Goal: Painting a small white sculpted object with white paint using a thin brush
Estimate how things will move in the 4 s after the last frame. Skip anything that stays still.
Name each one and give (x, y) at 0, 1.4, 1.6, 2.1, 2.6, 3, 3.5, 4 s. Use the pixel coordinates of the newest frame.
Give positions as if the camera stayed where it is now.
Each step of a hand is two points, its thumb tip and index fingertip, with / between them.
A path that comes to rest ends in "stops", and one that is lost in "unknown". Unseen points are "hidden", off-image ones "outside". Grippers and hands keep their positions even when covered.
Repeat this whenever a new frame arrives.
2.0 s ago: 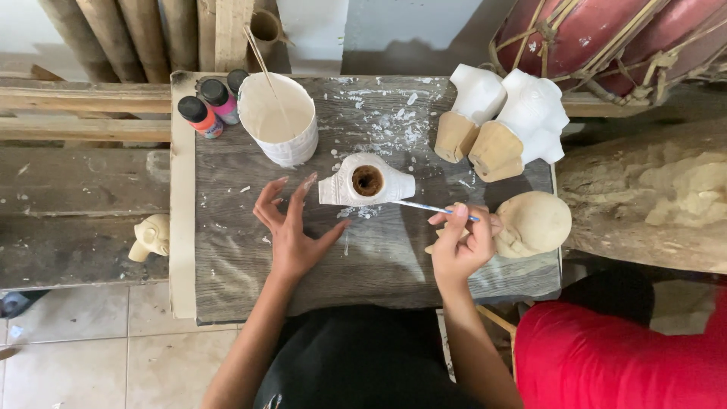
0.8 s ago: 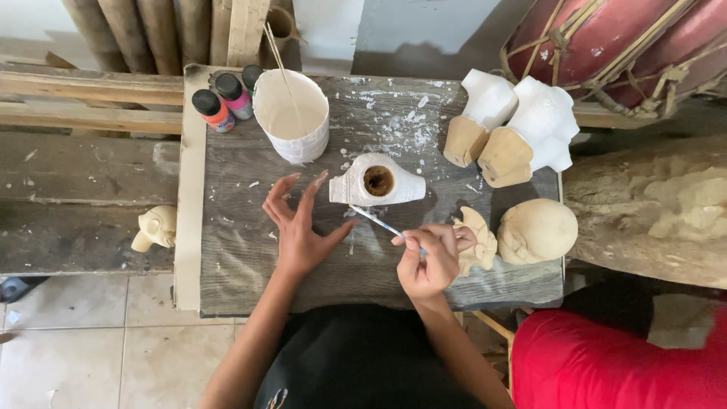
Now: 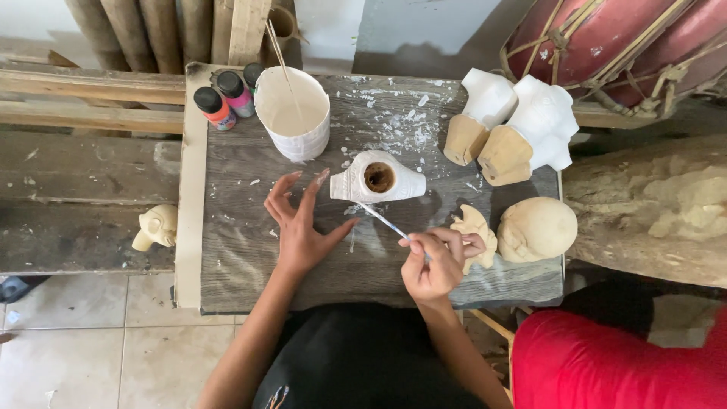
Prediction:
thin blue and white paintbrush: (393, 228) (415, 237) (418, 250) (405, 235) (395, 234) (415, 200) (398, 148) (389, 211)
left hand: (358, 223)/(326, 175) (358, 227)/(328, 176) (358, 224)/(327, 177) (357, 223)/(322, 176) (360, 223)/(325, 179) (370, 215)/(339, 171) (365, 209)/(342, 176) (367, 209)/(345, 174)
right hand: (411, 240)/(408, 236) (436, 251)/(429, 245) (452, 273)/(446, 261) (435, 262)/(429, 247) (409, 248)/(406, 236) (441, 187)/(427, 200) (425, 123)/(422, 145) (404, 207)/(407, 213)

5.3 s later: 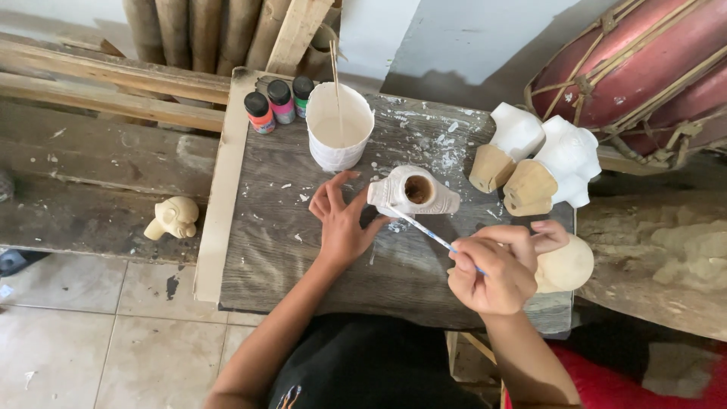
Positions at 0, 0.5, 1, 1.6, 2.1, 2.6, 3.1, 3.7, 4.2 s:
thin blue and white paintbrush: (435, 237) (438, 250) (418, 239) (453, 233) (486, 250) (478, 234) (450, 205) (432, 207) (420, 233)
white painted wooden puppet torso: (411, 194) (412, 195) (411, 187) (431, 180) (421, 167) stops
left hand: (390, 221)/(375, 189) (388, 220)/(375, 190) (390, 218)/(374, 190) (401, 211)/(382, 183) stops
right hand: (459, 247)/(455, 243) (464, 265)/(459, 255) (428, 263)/(430, 251) (474, 262)/(470, 251) (513, 276)/(502, 267) (508, 257)/(497, 252) (472, 231)/(468, 224) (446, 229)/(446, 222) (414, 267)/(417, 255)

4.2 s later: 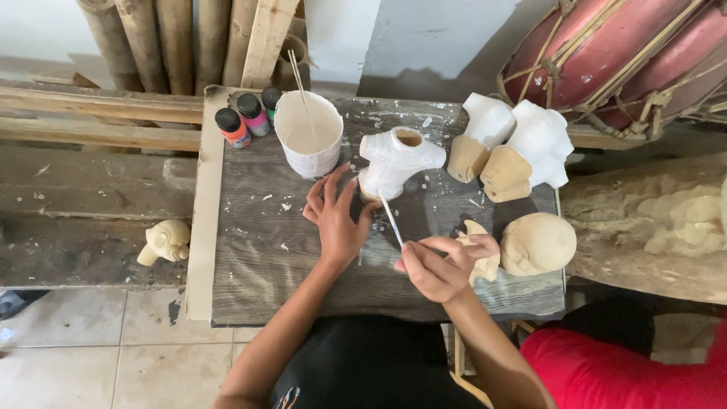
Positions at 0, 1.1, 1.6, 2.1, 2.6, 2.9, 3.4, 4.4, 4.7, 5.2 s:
thin blue and white paintbrush: (394, 227) (439, 194) (415, 214) (418, 212) (448, 196) (452, 208) (431, 199) (418, 188) (419, 184) (403, 194)
right hand: (391, 261)/(394, 249) (466, 222)/(461, 207) (426, 241)/(427, 231) (427, 246)/(427, 235) (464, 231)/(464, 217) (473, 246)/(469, 227) (446, 222)/(443, 210) (437, 203)/(435, 200) (437, 200)/(439, 197) (412, 196)/(416, 194)

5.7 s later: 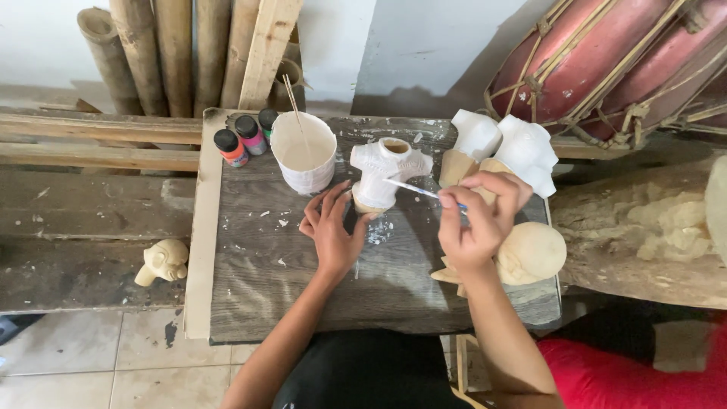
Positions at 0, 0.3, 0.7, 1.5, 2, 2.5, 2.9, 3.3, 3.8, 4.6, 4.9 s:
thin blue and white paintbrush: (426, 192) (417, 202) (438, 197) (467, 190) (460, 194) (458, 201) (467, 195) (465, 200) (417, 198) (455, 174) (460, 187)
right hand: (443, 193)/(445, 196) (437, 202)/(439, 205) (461, 198)/(456, 205) (496, 196)/(491, 198) (479, 202)/(478, 205) (471, 208)/(470, 210) (484, 204)/(482, 207) (484, 209)/(483, 211) (436, 201)/(437, 202) (492, 166)/(484, 181) (497, 177)/(489, 193)

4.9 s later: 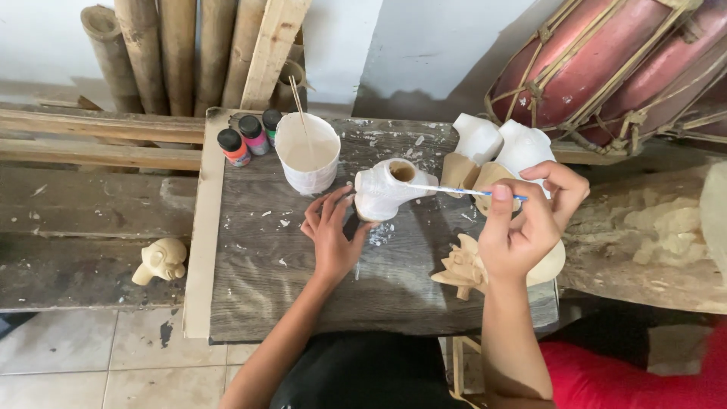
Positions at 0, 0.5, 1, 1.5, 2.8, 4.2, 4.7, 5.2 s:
thin blue and white paintbrush: (465, 191) (463, 209) (444, 214) (440, 219) (501, 249) (479, 250) (466, 246) (457, 241)
white painted wooden puppet torso: (391, 187) (390, 187) (387, 186) (389, 186) (381, 208) (376, 210) (367, 206) (369, 201)
left hand: (375, 226)/(353, 203) (374, 226)/(352, 202) (372, 227)/(350, 203) (373, 227)/(352, 203) (368, 232)/(354, 203) (388, 238)/(349, 200) (373, 237)/(352, 200) (379, 236)/(344, 205)
right hand: (502, 182)/(493, 197) (495, 215)/(486, 217) (470, 228)/(463, 227) (466, 237)/(462, 233) (556, 273)/(532, 264) (517, 258)/(502, 259) (498, 252)/(488, 253) (487, 246)/(477, 247)

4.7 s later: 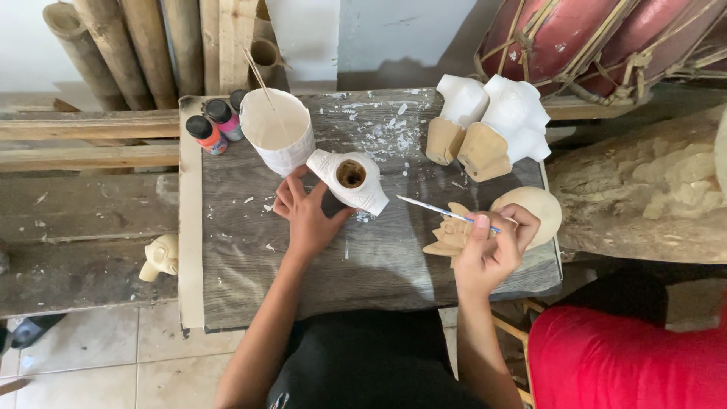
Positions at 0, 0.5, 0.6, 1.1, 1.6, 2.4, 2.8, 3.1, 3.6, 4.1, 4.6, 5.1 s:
thin blue and white paintbrush: (448, 212) (439, 208) (438, 209) (433, 200) (425, 187) (421, 186) (421, 184) (423, 191) (414, 208) (395, 211) (426, 207) (442, 189)
left hand: (358, 213)/(334, 177) (363, 212)/(324, 183) (361, 213)/(323, 182) (350, 220)/(324, 183) (344, 214)/(330, 189) (367, 212)/(326, 182) (356, 217)/(332, 185) (357, 217)/(329, 181) (349, 214)/(325, 196) (349, 215)/(327, 191) stops
right hand: (480, 215)/(471, 218) (469, 211)/(460, 213) (470, 209)/(461, 212) (465, 198)/(455, 203) (452, 185)/(445, 191) (449, 182)/(442, 189) (448, 181)/(441, 189) (450, 188)/(443, 194) (445, 202)/(437, 208) (430, 204)/(421, 213) (464, 201)/(451, 209) (489, 184)/(471, 194)

